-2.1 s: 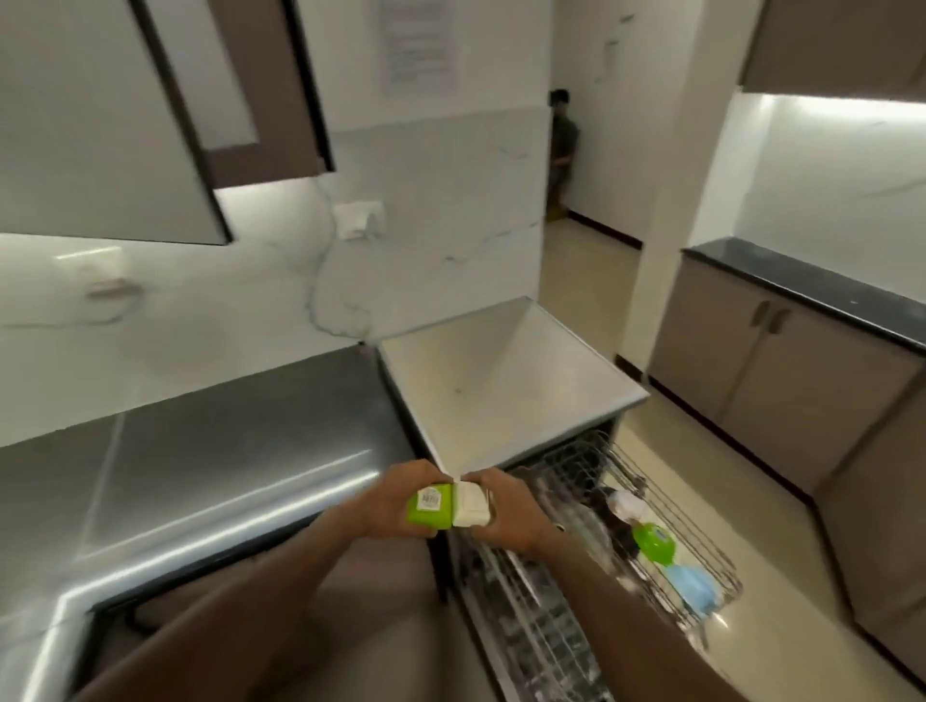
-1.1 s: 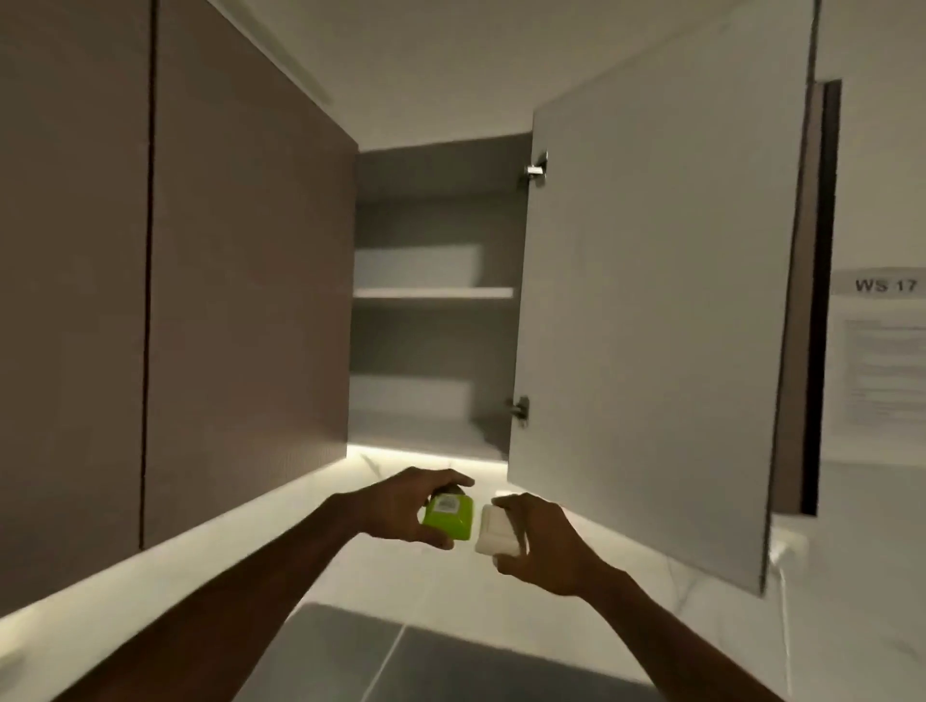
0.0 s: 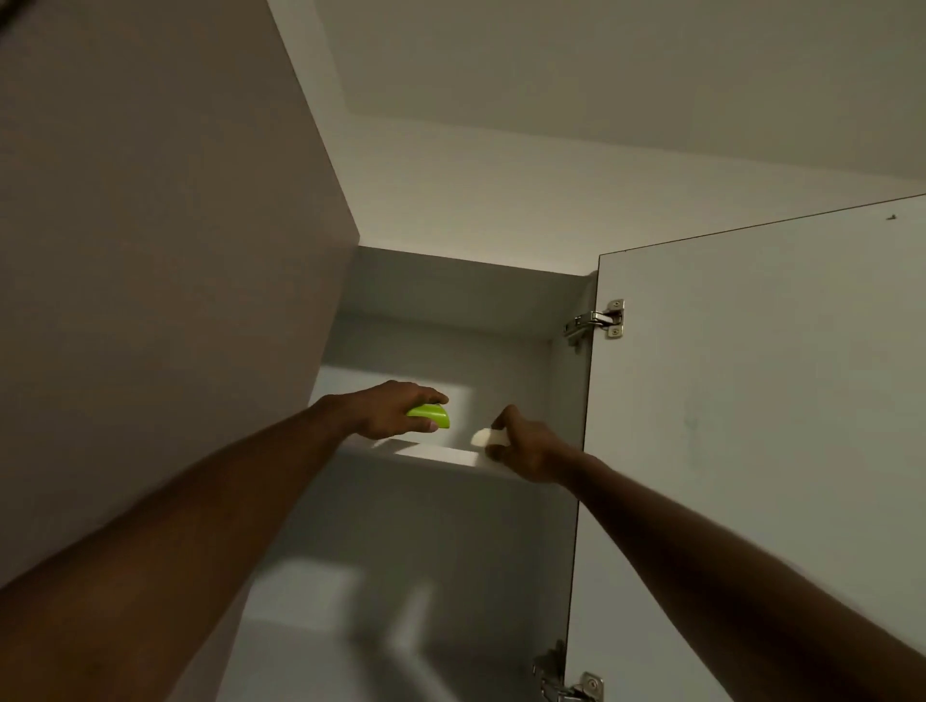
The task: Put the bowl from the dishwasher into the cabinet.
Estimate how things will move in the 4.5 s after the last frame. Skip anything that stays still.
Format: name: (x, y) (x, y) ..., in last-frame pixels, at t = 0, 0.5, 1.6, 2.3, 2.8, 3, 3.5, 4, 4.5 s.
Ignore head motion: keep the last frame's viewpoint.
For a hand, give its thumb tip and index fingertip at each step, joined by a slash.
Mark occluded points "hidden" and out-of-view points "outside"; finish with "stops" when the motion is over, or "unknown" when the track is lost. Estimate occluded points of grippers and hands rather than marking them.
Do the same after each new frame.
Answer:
small green square bowl: (430, 415) (441, 441) stops
small white square bowl: (488, 439) (473, 445) (468, 443) (488, 450) (505, 456) (505, 456) hidden hidden hidden
left hand: (435, 424)/(443, 398) (434, 443)/(450, 442) (438, 437)/(436, 443) (435, 415)/(429, 404) (455, 604)/(437, 531) outside/(472, 631) unknown
right hand: (490, 451)/(500, 428) (485, 442)/(486, 439) (470, 442)/(482, 435) (469, 430)/(492, 408) (490, 621)/(512, 554) outside/(571, 665) unknown

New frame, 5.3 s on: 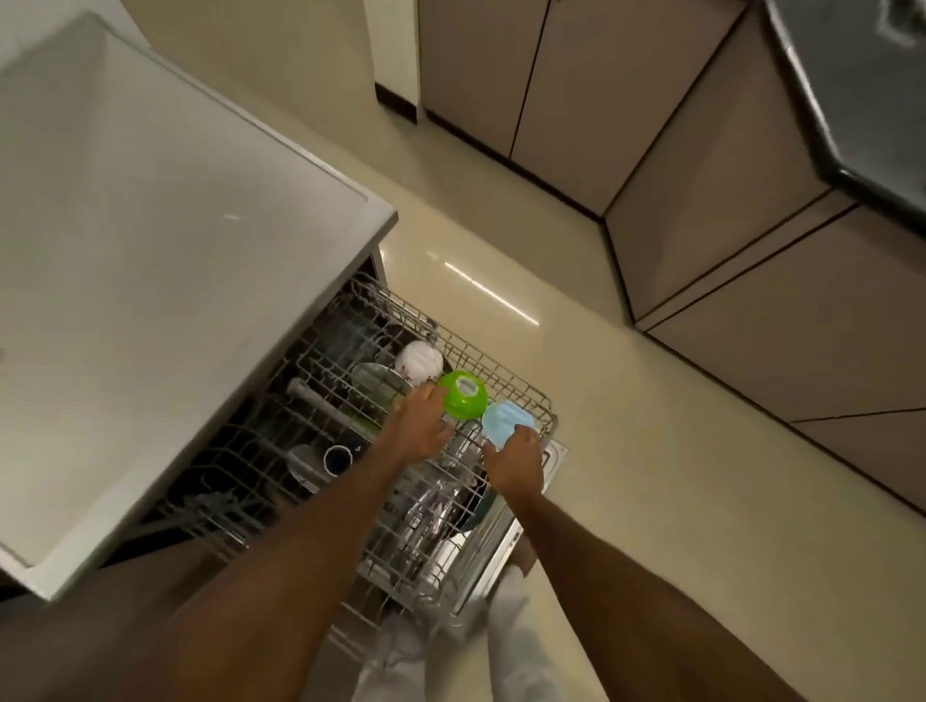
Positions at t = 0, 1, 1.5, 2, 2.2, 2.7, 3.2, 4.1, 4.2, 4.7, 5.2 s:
round green bowl: (462, 395) (439, 408) (388, 416) (71, 506) outside hidden hidden hidden hidden hidden hidden
light blue bowl: (506, 423) (486, 421) (462, 412) (312, 426) (40, 582) hidden hidden hidden hidden hidden hidden
left hand: (451, 425)/(444, 395) (457, 436)/(431, 380) (411, 455)/(376, 392) (154, 583)/(80, 417) outside unknown
right hand: (485, 446)/(515, 436) (463, 437)/(513, 409) (424, 428)/(493, 412) (235, 514)/(354, 392) outside/(95, 494) unknown

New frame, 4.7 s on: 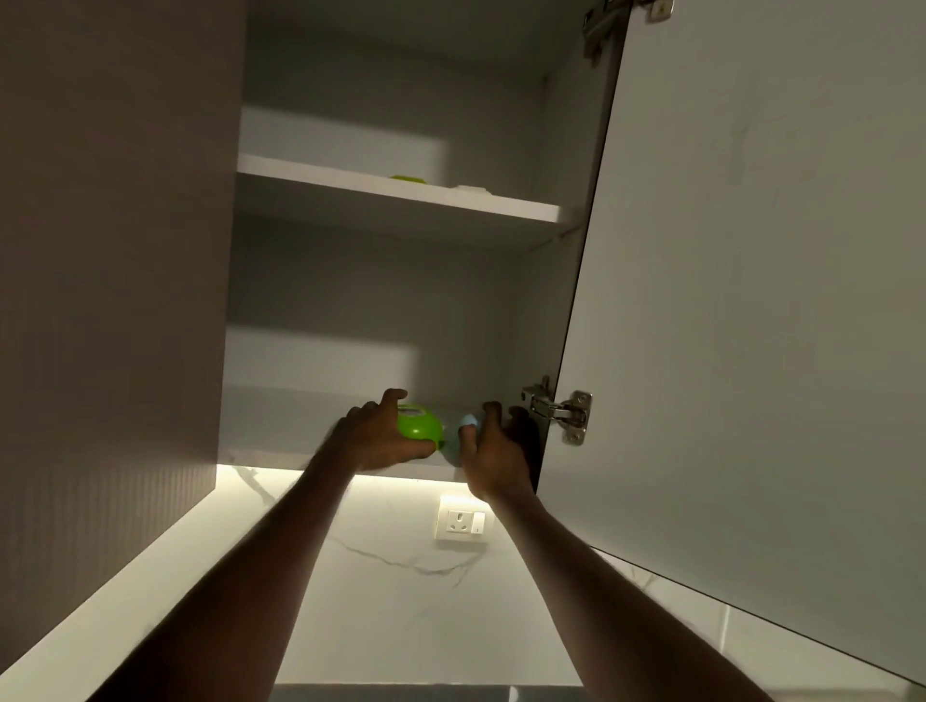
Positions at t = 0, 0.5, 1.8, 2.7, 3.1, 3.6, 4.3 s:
round green bowl: (420, 426) (422, 427) (439, 434) stops
light blue bowl: (466, 434) (469, 433) (513, 447) stops
left hand: (437, 449)/(406, 393) (436, 450)/(401, 383) (440, 575)/(432, 498) outside outside outside outside
right hand: (471, 420)/(482, 418) (472, 427)/(486, 405) (496, 566)/(507, 503) outside outside outside outside

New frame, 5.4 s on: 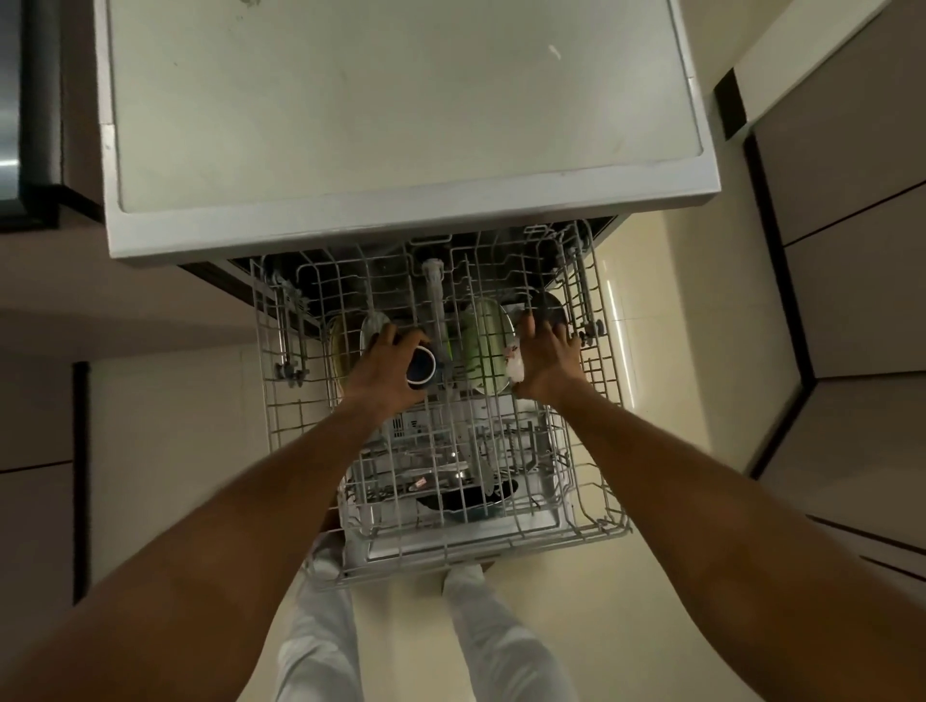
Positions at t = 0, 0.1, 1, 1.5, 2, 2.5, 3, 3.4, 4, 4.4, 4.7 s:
dark blue cup: (420, 366) (419, 366) (184, 367) hidden hidden hidden hidden hidden hidden hidden hidden
white floral bowl: (518, 360) (510, 365) (391, 388) outside hidden hidden hidden hidden hidden hidden hidden
left hand: (426, 399)/(425, 344) (429, 400)/(423, 344) (228, 434)/(199, 352) unknown
right hand: (511, 396)/(526, 318) (502, 404)/(515, 327) (284, 473)/(386, 367) outside unknown

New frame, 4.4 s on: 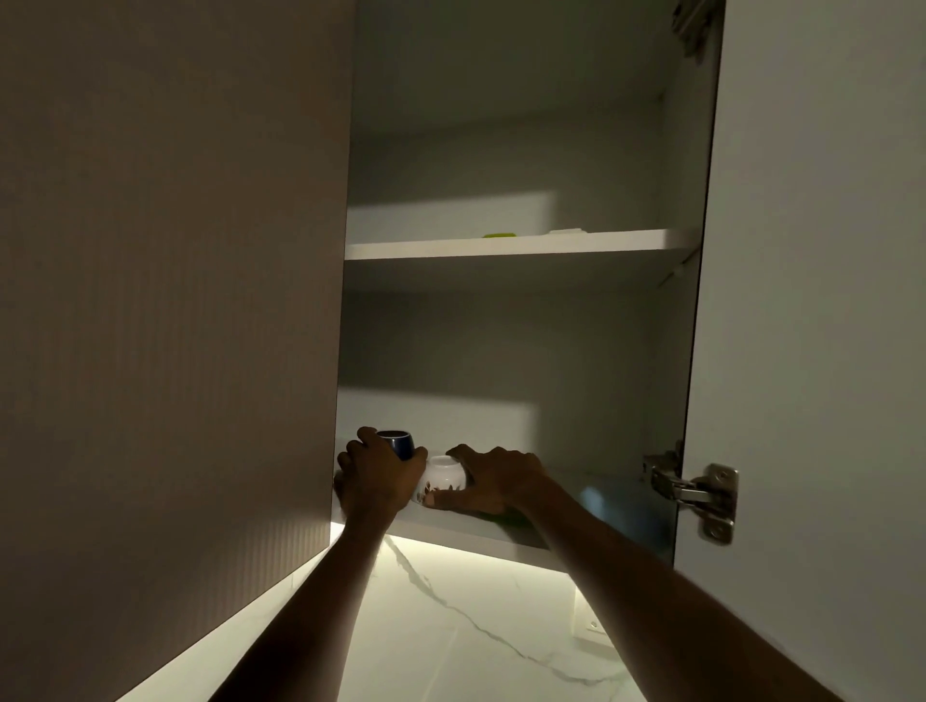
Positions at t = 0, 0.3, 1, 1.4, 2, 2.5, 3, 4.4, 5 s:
brown cabinet door with white inside: (813, 333) (813, 333) (813, 333) (813, 333) (813, 333) (813, 333) (813, 333) outside (616, 150)
left hand: (423, 453)/(373, 439) (429, 451)/(375, 435) (415, 434)/(394, 405) (506, 433)/(478, 381) (654, 474)/(594, 339) unknown
right hand: (424, 494)/(451, 457) (427, 496)/(456, 460) (472, 465)/(492, 421) (503, 446)/(517, 384) (900, 522)/(864, 364) unknown

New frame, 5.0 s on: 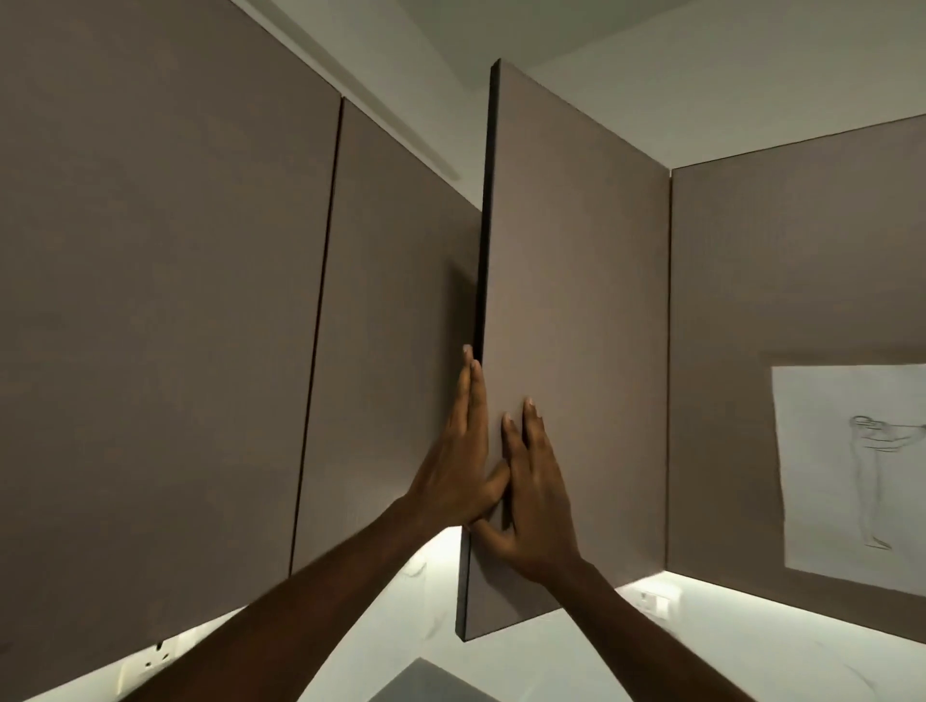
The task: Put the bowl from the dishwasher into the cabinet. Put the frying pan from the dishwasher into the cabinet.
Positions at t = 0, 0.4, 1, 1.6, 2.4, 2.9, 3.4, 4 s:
brown cabinet door with white inside: (572, 355) (550, 364) (563, 368) (565, 363) (580, 479) hidden hidden hidden
left hand: (521, 447)/(472, 363) (479, 428)/(448, 377) (498, 432)/(478, 397) (509, 452)/(495, 424) outside/(695, 631) unknown
right hand: (462, 500)/(508, 418) (466, 465)/(477, 413) (505, 460)/(508, 423) (515, 462)/(526, 426) outside/(781, 685) unknown

